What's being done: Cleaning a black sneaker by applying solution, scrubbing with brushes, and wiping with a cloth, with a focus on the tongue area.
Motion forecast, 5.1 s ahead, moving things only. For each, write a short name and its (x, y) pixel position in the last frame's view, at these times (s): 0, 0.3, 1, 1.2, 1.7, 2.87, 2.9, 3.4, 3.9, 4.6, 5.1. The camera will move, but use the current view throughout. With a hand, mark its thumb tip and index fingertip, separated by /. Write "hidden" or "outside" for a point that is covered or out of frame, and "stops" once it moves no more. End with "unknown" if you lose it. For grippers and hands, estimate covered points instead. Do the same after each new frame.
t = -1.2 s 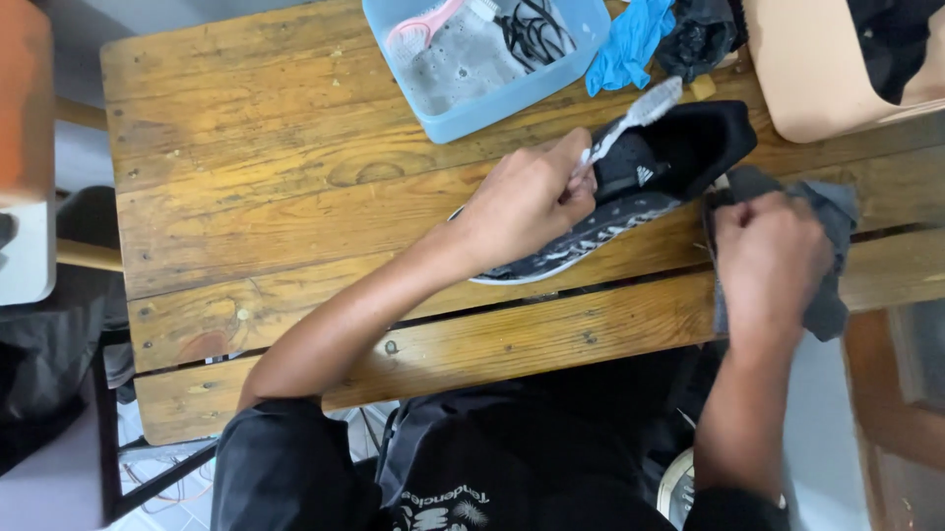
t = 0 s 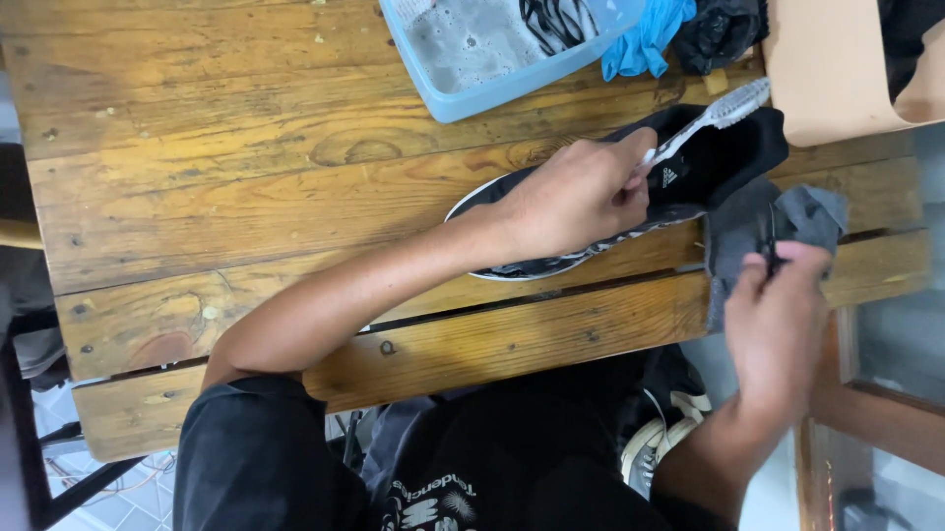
white toothbrush: (700, 124) (691, 117) (682, 84) (681, 148) (619, 105) (608, 88) stops
black thread snips: (771, 248) (736, 263) (805, 216) (799, 193) (862, 182) (700, 178) (697, 176) (677, 166) (669, 151) (695, 146) (677, 154)
black sneaker: (642, 199) (645, 202) (671, 204) (671, 204) (663, 202) (608, 217) stops
left hand: (637, 197)/(626, 188) (641, 193)/(620, 183) (637, 145)/(580, 198) (635, 197)/(615, 235) (617, 176)/(614, 164) (603, 160)/(558, 149) (603, 159)/(558, 149) (608, 153)/(560, 150) stops
right hand: (759, 260)/(779, 256) (730, 291)/(747, 246) (812, 234)/(792, 227) (803, 208)/(790, 210) (880, 191)/(881, 196) (698, 220)/(742, 180) (696, 219)/(743, 167) (683, 182)/(751, 165) (676, 169)/(728, 135) (692, 167)/(764, 144) (683, 168)/(745, 154)

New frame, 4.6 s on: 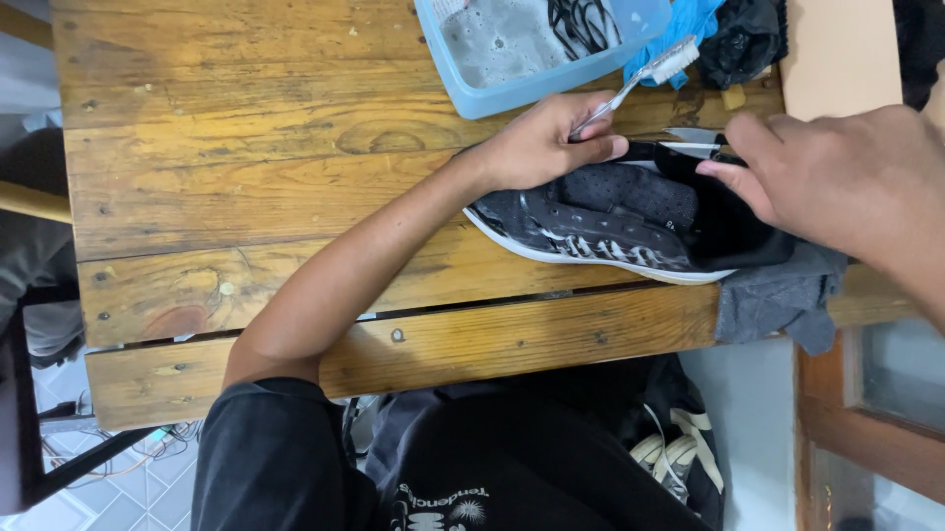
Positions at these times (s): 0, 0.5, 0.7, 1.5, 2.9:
black thread snips: (709, 145) (692, 150) (691, 150) (688, 152) (736, 158)
right hand: (705, 165)/(776, 144) (697, 164)/(758, 152) (697, 162)/(756, 150) (695, 162)/(753, 158) (714, 181)/(788, 170)

